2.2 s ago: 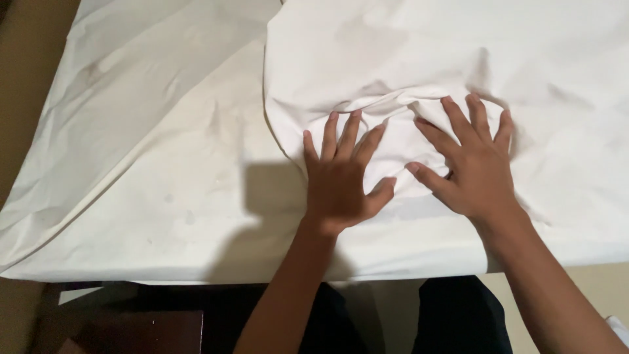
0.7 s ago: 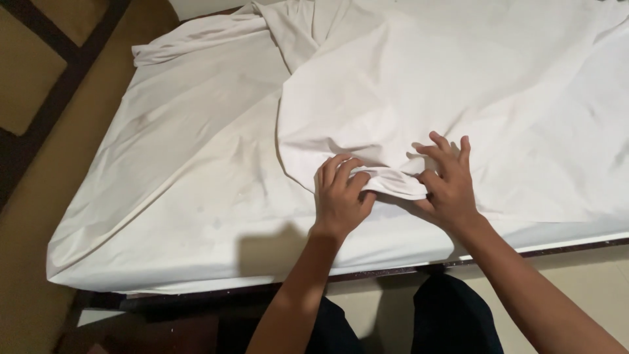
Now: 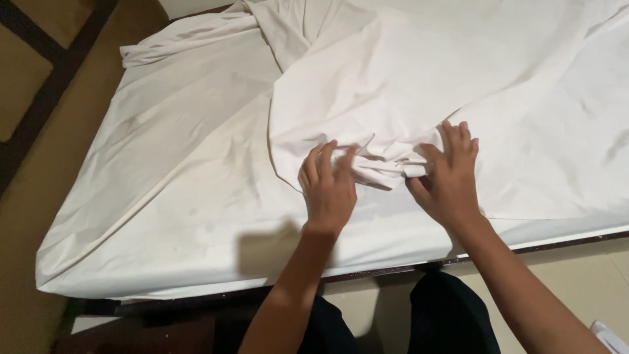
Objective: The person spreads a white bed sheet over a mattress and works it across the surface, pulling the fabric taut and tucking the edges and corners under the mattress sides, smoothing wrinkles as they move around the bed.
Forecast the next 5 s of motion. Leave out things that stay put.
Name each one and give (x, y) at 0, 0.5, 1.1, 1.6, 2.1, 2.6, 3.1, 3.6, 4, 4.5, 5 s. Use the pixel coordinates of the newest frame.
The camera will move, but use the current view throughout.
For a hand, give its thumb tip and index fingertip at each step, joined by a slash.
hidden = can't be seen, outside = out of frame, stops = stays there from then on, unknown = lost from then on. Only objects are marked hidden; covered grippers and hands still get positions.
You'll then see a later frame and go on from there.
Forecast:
white bed sheet: (442, 90) (442, 87) (446, 87) (448, 86) (440, 78) (433, 79) (436, 88) (433, 96) (434, 94) (429, 87) (429, 86)
left hand: (348, 170)/(353, 149) (355, 157)/(347, 149) (391, 178)/(397, 153) (387, 168)/(381, 144) (381, 160)/(378, 132) (375, 165)/(372, 153) (368, 184)/(369, 171) (383, 207)/(374, 185) (384, 196)/(372, 186) (372, 188)/(365, 183) (390, 188)/(364, 189)
right hand: (412, 180)/(423, 147) (411, 178)/(424, 175) (421, 161)/(423, 154) (407, 173)/(411, 146) (399, 154)/(404, 131) (394, 165)/(398, 142) (410, 183)/(406, 170) (415, 193)/(410, 183) (400, 197)/(401, 155) (396, 185)/(399, 152) (399, 185)/(399, 148)

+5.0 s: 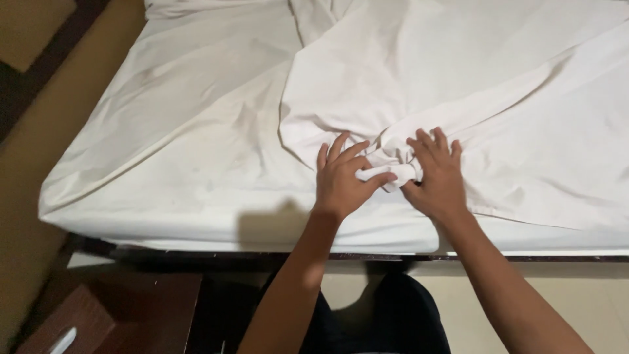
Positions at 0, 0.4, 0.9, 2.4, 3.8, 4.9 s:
white bed sheet: (449, 81) (444, 89) (445, 96) (483, 106) (532, 114) (533, 118)
left hand: (393, 180)/(367, 177) (388, 180)/(365, 172) (386, 178)/(378, 164) (400, 221)/(395, 202) (494, 229)/(488, 223) (453, 228)/(453, 212)
right hand: (402, 179)/(408, 141) (401, 185)/(407, 141) (404, 179)/(411, 142) (470, 235)/(483, 191) (579, 261)/(574, 250) (506, 235)/(516, 217)

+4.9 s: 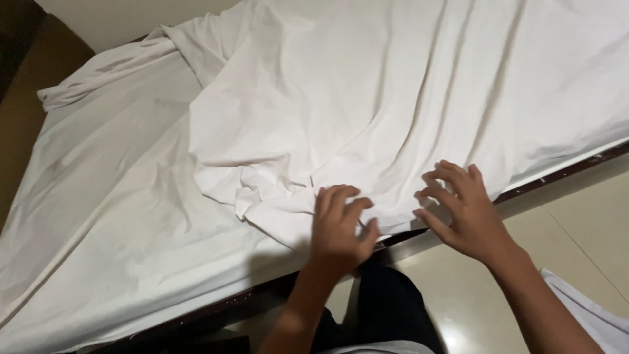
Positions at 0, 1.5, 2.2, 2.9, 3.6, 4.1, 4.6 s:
white bed sheet: (408, 103) (368, 120) (336, 114) (297, 81) (272, 74) (275, 77) (262, 82)
left hand: (373, 222)/(368, 207) (331, 263)/(327, 250) (265, 226)/(253, 207) (225, 113)/(200, 97) (236, 131)/(210, 114) (236, 136)/(230, 135) (219, 126)/(212, 117)
right hand: (420, 213)/(422, 194) (367, 244)/(367, 235) (297, 226)/(290, 195) (254, 96)/(244, 78) (248, 115)/(255, 116) (248, 122)/(252, 117) (218, 117)/(219, 117)

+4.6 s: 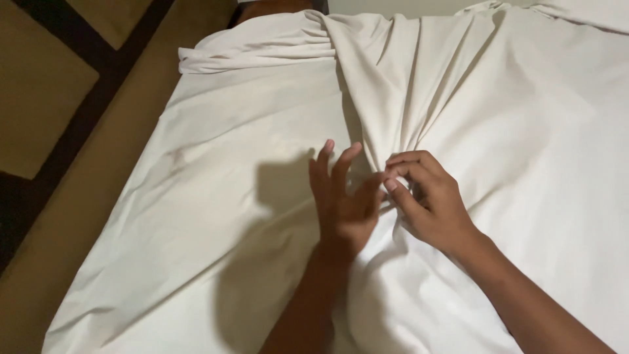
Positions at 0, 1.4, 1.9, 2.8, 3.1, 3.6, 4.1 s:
white bed sheet: (486, 162) (618, 257) outside outside outside (546, 305) (515, 313)
left hand: (381, 186)/(381, 175) (436, 340)/(411, 322) (477, 320)/(472, 297) (509, 297)/(514, 295) (449, 302)/(460, 298) (305, 327)/(315, 321) (281, 339)/(285, 332)
right hand: (390, 181)/(388, 176) (529, 334)/(531, 305) (614, 321)/(625, 301) (559, 336)/(565, 310) (519, 350)/(517, 327) outside/(367, 338) outside/(344, 349)

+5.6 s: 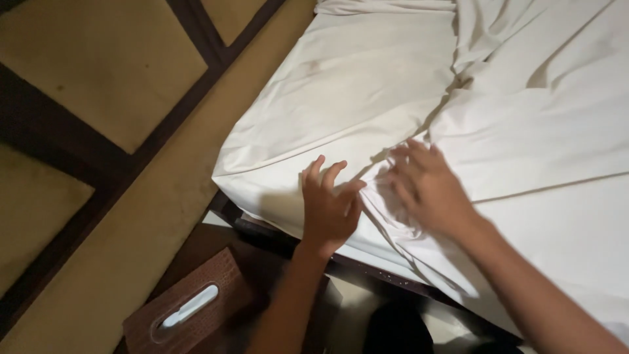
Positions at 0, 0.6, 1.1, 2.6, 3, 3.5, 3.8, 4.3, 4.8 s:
white bed sheet: (526, 143) (516, 143) (447, 147) outside outside outside outside outside outside
left hand: (356, 193)/(361, 182) (366, 201)/(355, 195) (306, 194)/(298, 190) (452, 249)/(450, 245) (491, 267)/(489, 264) (503, 277)/(502, 259) (492, 259)/(484, 254) (498, 266)/(500, 261) (602, 339)/(608, 313)
right hand: (390, 183)/(383, 168) (394, 183)/(396, 170) (334, 162)/(333, 153) (584, 300)/(588, 278) outside outside (585, 280)/(590, 266) outside outside

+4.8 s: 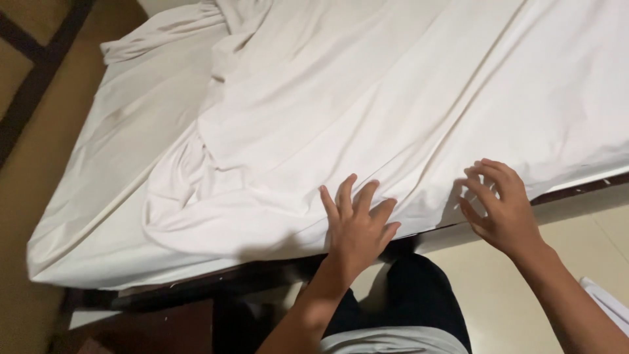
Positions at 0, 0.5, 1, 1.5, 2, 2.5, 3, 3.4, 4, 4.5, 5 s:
white bed sheet: (403, 108) (412, 113) (402, 111) (434, 90) (455, 93) (489, 90) (464, 95) (437, 98) (413, 103) (369, 105) (327, 124)
left hand: (396, 226)/(390, 207) (406, 211)/(402, 207) (459, 197)/(457, 178) (561, 196)/(557, 167) (586, 206)/(596, 203) (606, 203)/(613, 188) (494, 191)/(496, 170) (442, 198)/(440, 185) (389, 205)/(387, 190) (358, 214)/(357, 212) (283, 219)/(260, 197)
right hand: (464, 198)/(463, 180) (486, 176)/(488, 170) (578, 164)/(568, 147) (618, 160)/(619, 153) outside outside (513, 190)/(519, 168) (474, 190)/(475, 181) (451, 196)/(453, 182) (415, 206)/(404, 197) (328, 218)/(316, 187)

